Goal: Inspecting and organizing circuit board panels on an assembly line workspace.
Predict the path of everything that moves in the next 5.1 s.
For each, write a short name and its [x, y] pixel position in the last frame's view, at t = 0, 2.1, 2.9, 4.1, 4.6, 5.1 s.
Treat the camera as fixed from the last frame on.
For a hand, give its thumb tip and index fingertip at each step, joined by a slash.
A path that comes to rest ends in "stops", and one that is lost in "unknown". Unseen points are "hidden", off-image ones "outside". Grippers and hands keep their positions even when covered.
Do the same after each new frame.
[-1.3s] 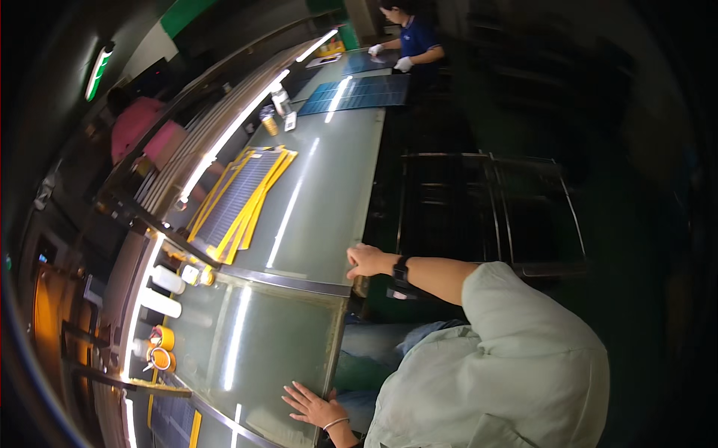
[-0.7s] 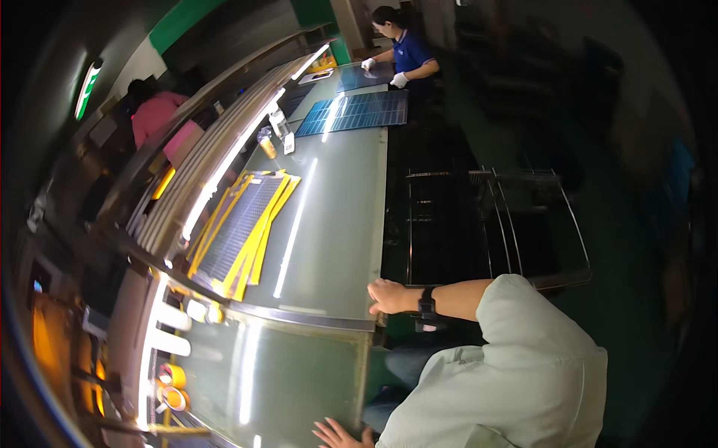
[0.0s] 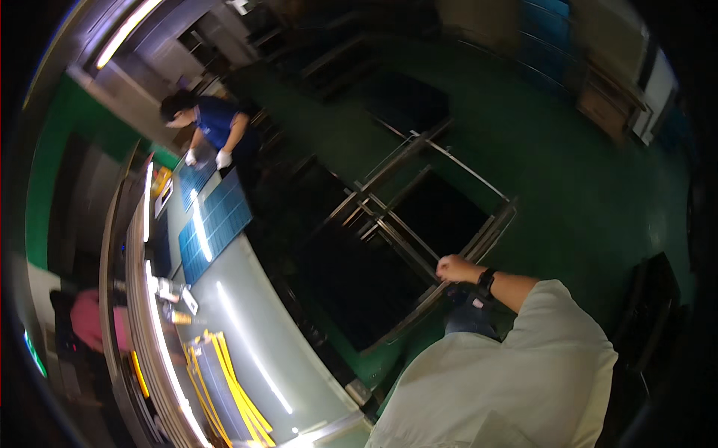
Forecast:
empty metal slotted rack: [438, 209] [533, 142] [668, 140] hidden hidden hidden
left hand: [350, 432]/[338, 426] [467, 140]/[469, 145] [643, 112]/[641, 114] unknown
right hand: [437, 273]/[438, 275] [576, 211]/[571, 220] [669, 215]/[664, 216] unknown

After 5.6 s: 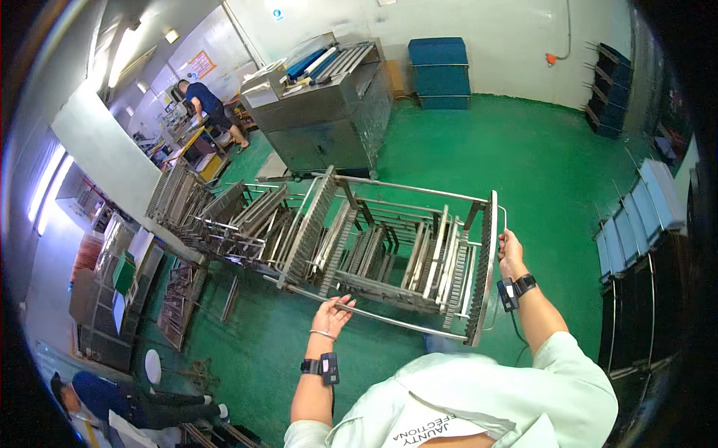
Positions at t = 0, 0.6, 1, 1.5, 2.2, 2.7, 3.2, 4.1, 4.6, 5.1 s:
left hand: [332, 300]/[337, 298] [361, 271]/[366, 275] [375, 422]/[372, 422] outside outside outside unknown
right hand: [506, 227]/[502, 237] [468, 225]/[468, 229] [510, 252]/[509, 252] [439, 293]/[438, 292] outside unknown

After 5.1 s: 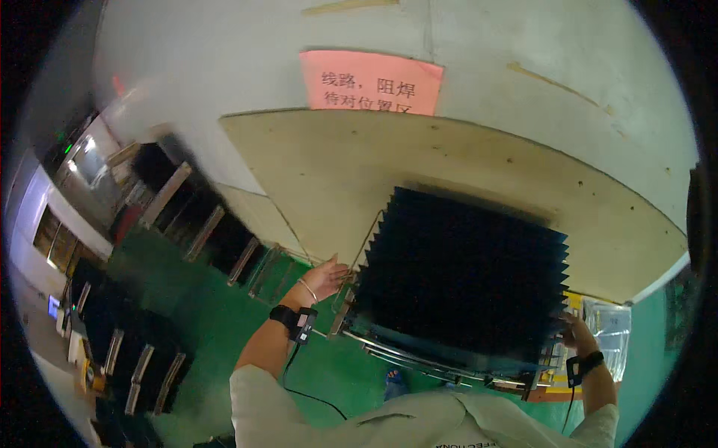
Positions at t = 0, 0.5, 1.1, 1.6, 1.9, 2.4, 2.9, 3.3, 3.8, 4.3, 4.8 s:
metal rack full of blue panels: [460, 286] [459, 291] outside hidden hidden hidden hidden hidden hidden hidden hidden
left hand: [333, 257]/[347, 268] [343, 259]/[354, 271] outside unknown
right hand: [562, 312]/[556, 314] [569, 317]/[562, 320] [540, 305]/[535, 312] outside outside unknown

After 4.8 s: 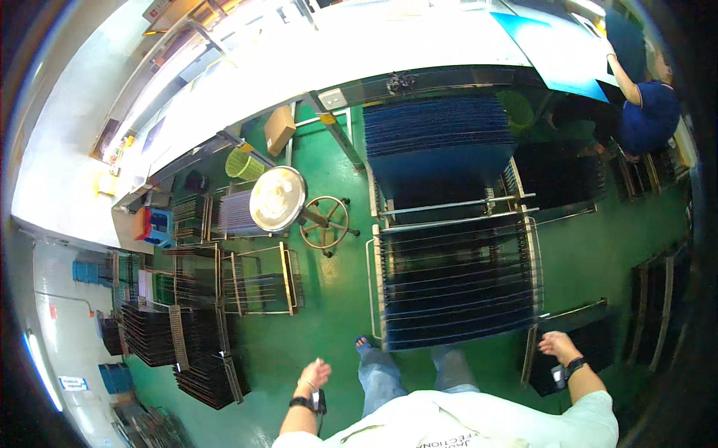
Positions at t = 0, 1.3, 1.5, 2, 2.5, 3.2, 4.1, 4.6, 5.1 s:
blue circuit board panel: hidden hidden hidden hidden hidden hidden [485, 218] [345, 54] [285, 63]
left hand: [319, 357]/[324, 359] [243, 245]/[245, 250] [239, 236]/[241, 242] [258, 157]/[259, 161] [270, 108]/[260, 99] [280, 118]/[273, 101] [286, 109]/[282, 96] [276, 108]/[276, 96] [251, 105]/[258, 106]
right hand: [548, 336]/[545, 338] [377, 313]/[390, 307] [373, 317]/[385, 316] [370, 313]/[372, 312] [397, 279]/[389, 278] [466, 263]/[465, 266] [503, 226]/[504, 232] [353, 91]/[359, 85] [282, 108]/[280, 108]

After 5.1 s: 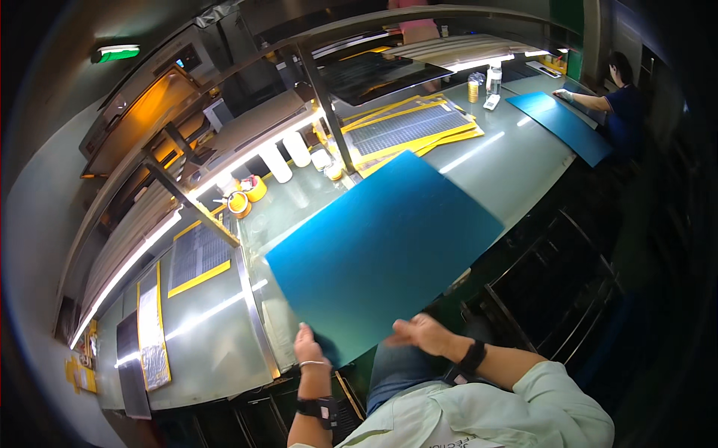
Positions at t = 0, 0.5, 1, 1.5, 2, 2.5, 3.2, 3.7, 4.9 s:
blue circuit board panel: [381, 252] [341, 284] [345, 287] [341, 288] [338, 288] [341, 285] [341, 285] [341, 285] [343, 280]
blue circuit board panel: [379, 76] [379, 76] [390, 79] [453, 178] [462, 213] [466, 206] [466, 216] [459, 210] [459, 210]
transparent film with black circuit pattern: [379, 76] [379, 76] [389, 78] [453, 177] [464, 213] [469, 205] [460, 136] [398, 252] [344, 285]
left hand: [301, 322]/[313, 319] [269, 339]/[274, 351] [270, 346]/[275, 353] [261, 340]/[267, 347] [253, 332]/[260, 339] [324, 292]/[313, 281] [475, 266]/[453, 233] [317, 262]/[328, 263] [264, 324]/[265, 320]
right hand: [397, 326]/[387, 326] [459, 113]/[450, 125] [411, 92]/[407, 91] [504, 231]/[500, 230] [507, 259]/[506, 272] [475, 290]/[479, 283] [554, 165]/[551, 165] [505, 264]/[504, 263] [444, 289]/[454, 286]

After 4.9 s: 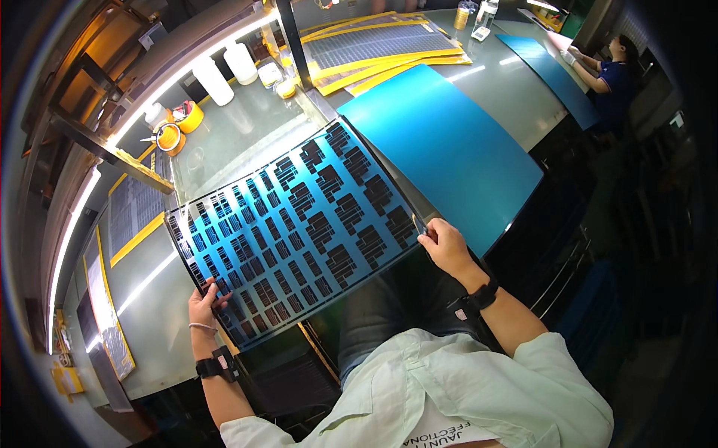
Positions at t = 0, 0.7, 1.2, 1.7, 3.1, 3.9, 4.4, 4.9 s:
blue circuit board panel: [301, 233] [300, 236] [281, 243] [279, 244] [294, 235] [291, 238] [280, 264] [144, 349]
transparent film with black circuit pattern: [301, 233] [300, 234] [292, 237] [295, 237] [304, 236] [299, 233] [294, 249] hidden
left hand: [212, 285]/[212, 280] [213, 286]/[213, 280] [203, 272]/[211, 275] [203, 235]/[189, 228] [206, 238]/[193, 230] [228, 264]/[201, 264] [252, 355]/[256, 355] [81, 368]/[80, 334]
right hand: [422, 237]/[433, 235] [423, 239]/[434, 238] [426, 237]/[439, 234] [433, 235]/[443, 232] [357, 144]/[348, 127] [444, 246]/[430, 223] [442, 227]/[418, 213] [428, 132]/[418, 142]

